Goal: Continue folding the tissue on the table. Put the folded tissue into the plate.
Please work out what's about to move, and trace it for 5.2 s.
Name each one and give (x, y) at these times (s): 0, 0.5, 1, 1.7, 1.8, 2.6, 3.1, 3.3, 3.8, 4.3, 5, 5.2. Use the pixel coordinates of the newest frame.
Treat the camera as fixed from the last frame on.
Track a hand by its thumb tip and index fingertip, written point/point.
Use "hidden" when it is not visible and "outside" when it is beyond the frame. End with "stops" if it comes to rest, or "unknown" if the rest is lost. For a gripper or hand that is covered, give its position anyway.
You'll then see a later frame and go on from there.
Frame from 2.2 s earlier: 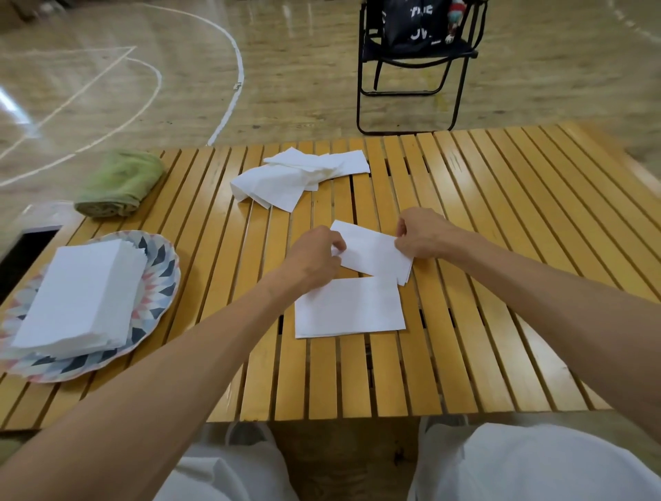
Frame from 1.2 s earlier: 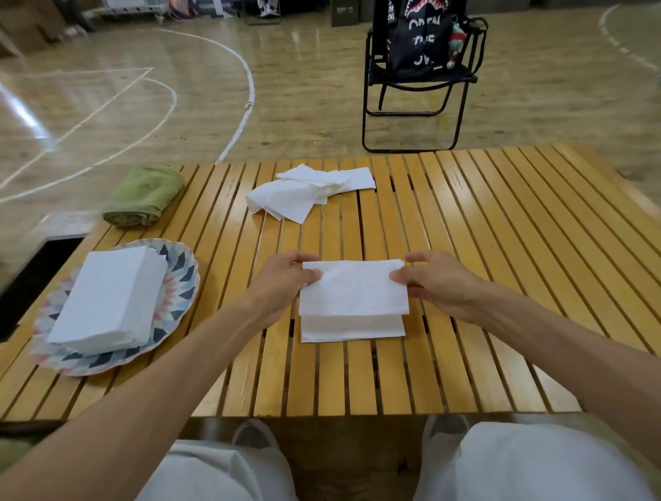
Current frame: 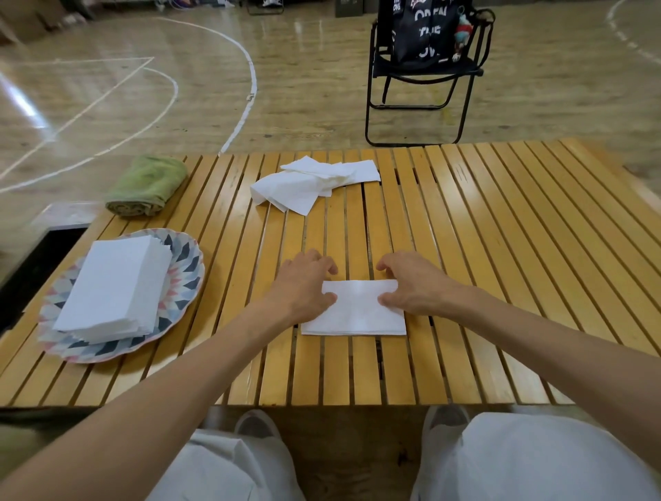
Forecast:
thin stack of white tissues: (354, 313) (343, 280) (325, 251) (138, 240) (107, 251) (108, 277) (105, 282) stops
pile of loose white tissues: (310, 183) (310, 183) (310, 183) (310, 183) (310, 183) (310, 183) (310, 183) (310, 183) (311, 178) (314, 190) (319, 220) (318, 220)
left hand: (336, 292)/(336, 268) (339, 269)/(347, 265) (315, 267)/(330, 234) (111, 235)/(109, 220) (80, 247)/(75, 226) (77, 275)/(81, 246) (167, 245)/(177, 226) (246, 234)/(252, 216) (297, 183)/(282, 163) (306, 218)/(303, 198) (298, 229)/(290, 204) (299, 226)/(295, 205)
right hand: (379, 295)/(377, 269) (355, 256)/(356, 240) (340, 275)/(331, 264) (165, 244)/(162, 246) (136, 250)/(141, 252) (125, 264)/(131, 237) (179, 253)/(178, 235) (271, 234)/(271, 228) (324, 184)/(329, 163) (330, 205)/(329, 197) (347, 221)/(345, 209) (347, 223)/(343, 210)

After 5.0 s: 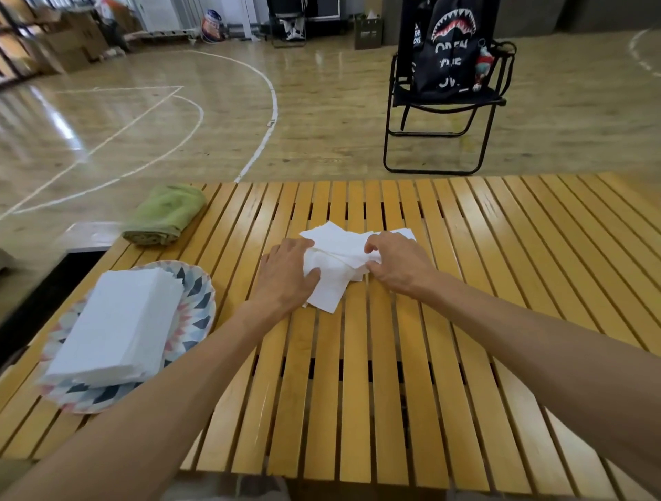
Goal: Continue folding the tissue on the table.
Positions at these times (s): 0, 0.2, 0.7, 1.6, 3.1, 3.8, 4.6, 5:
stack of white tissues: hidden hidden hidden (376, 274) (370, 382) stops
white tissue: hidden hidden hidden hidden hidden hidden (395, 329) (393, 367)
left hand: (316, 267)/(309, 239) (317, 264)/(314, 241) (331, 273)/(342, 253) (344, 263)/(352, 264) (336, 270)/(341, 250) (327, 276)/(332, 253) (326, 285)/(333, 289) (333, 337)/(332, 313)
right hand: (369, 259)/(366, 246) (368, 261)/(364, 247) (382, 249)/(376, 258) (415, 256)/(405, 257) (351, 258)/(353, 250) (357, 261)/(351, 255) (430, 294)/(426, 298) (431, 343)/(431, 338)

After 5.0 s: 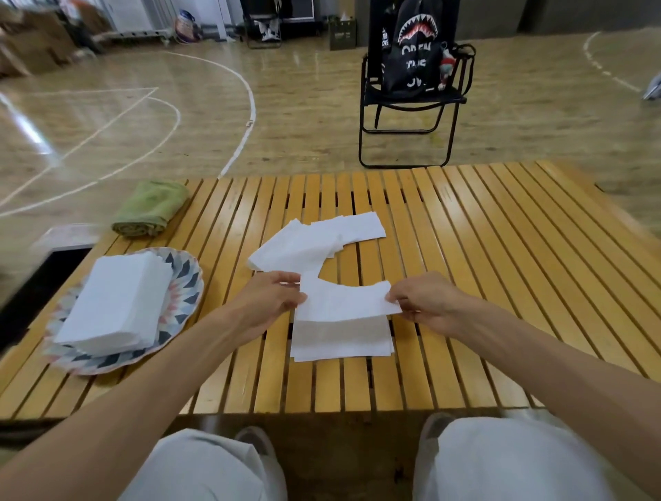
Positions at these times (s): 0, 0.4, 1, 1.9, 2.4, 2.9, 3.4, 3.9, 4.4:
white tissue: (346, 301) (336, 335) (335, 335) (335, 335) (335, 335) (335, 335) hidden hidden hidden
white tissue: hidden (297, 256) (297, 256) (312, 257) (331, 284) (338, 306) (339, 327) (333, 332) (333, 332)
left hand: (306, 299)/(306, 281) (300, 320)/(299, 322) (283, 273)/(282, 269) (300, 238)/(314, 237) (299, 257)/(301, 241) (307, 298)/(299, 286) (306, 316)/(296, 298) (290, 299)/(279, 283) (277, 272)/(266, 253)
right hand: (389, 301)/(389, 297) (380, 317)/(382, 320) (356, 310)/(355, 304) (345, 263)/(338, 214) (349, 264)/(355, 268) (361, 286)/(367, 286) (368, 302)/(373, 291) (358, 304)/(362, 289) (350, 316)/(347, 307)

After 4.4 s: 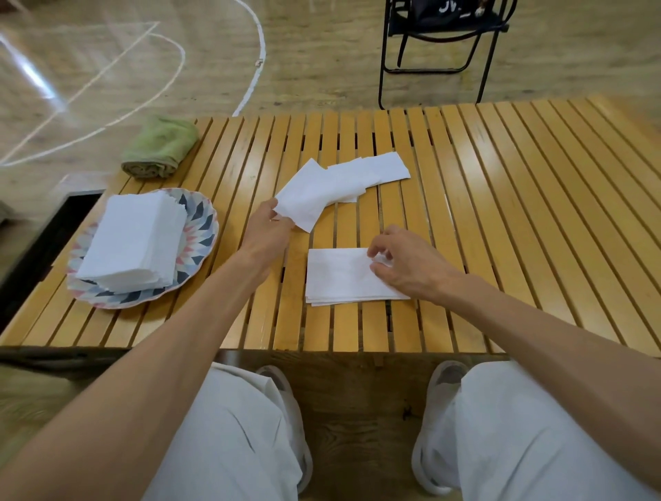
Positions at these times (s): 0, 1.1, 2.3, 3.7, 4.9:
white tissue: (306, 194) (340, 204) (357, 264) (336, 272) hidden
white tissue: hidden (344, 233) (344, 233) (348, 216) (356, 259)
left hand: (294, 214)/(283, 194) (313, 179)/(307, 166) (316, 278)/(327, 270) (314, 207)/(316, 206) (321, 242)/(318, 229)
right hand: (370, 261)/(367, 253) (370, 190)/(370, 193) (392, 281)/(395, 283) (359, 279)/(352, 276) (396, 247)/(398, 265)

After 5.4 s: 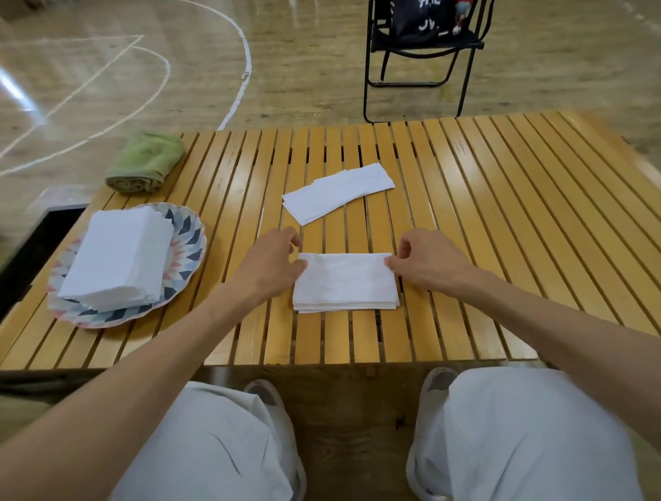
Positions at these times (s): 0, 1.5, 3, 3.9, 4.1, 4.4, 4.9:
white tissue: (345, 279) (341, 259) (341, 259) hidden hidden hidden hidden
white tissue: (322, 198) (322, 198) (320, 186) (338, 247) (340, 254) (340, 258) (340, 260)
left hand: (306, 259)/(302, 241) (299, 214)/(300, 215) (290, 179)/(289, 184) (306, 239)/(300, 237) (308, 245)/(295, 235) (298, 242)/(293, 228) (329, 250)/(330, 236)
right hand: (386, 257)/(399, 261) (345, 223)/(342, 219) (339, 170)/(345, 173) (372, 230)/(374, 223) (374, 236)/(376, 228) (376, 230)/(377, 226) (351, 246)/(352, 240)

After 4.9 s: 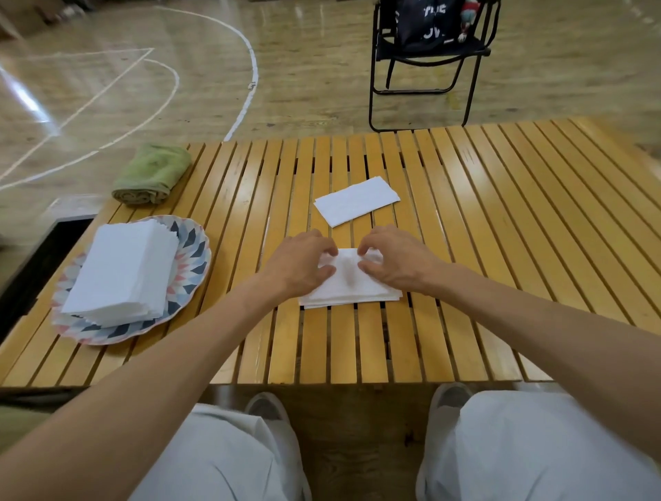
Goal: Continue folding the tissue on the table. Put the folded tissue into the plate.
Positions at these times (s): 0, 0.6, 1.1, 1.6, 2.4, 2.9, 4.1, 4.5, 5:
stack of white tissues: (349, 284) (349, 284) (349, 284) (349, 284) (349, 284) (349, 281) (331, 213) (340, 206) (346, 201)
white tissue: (356, 201) (355, 200) (358, 207) (353, 220) (347, 268) (348, 275) hidden hidden hidden
left hand: (335, 263)/(336, 249) (334, 218)/(335, 218) (325, 202)/(324, 201) (305, 210)/(315, 222) (310, 273)/(317, 267) (340, 279)/(339, 243) (331, 220)/(327, 198) (333, 220)/(337, 197) (346, 225)/(342, 196)
right hand: (358, 260)/(359, 252) (368, 220)/(358, 205) (390, 213)/(386, 211) (406, 212)/(387, 211) (385, 265)/(372, 265) (358, 272)/(353, 243) (348, 226)/(340, 207) (356, 219)/(343, 203) (354, 225)/(349, 207)

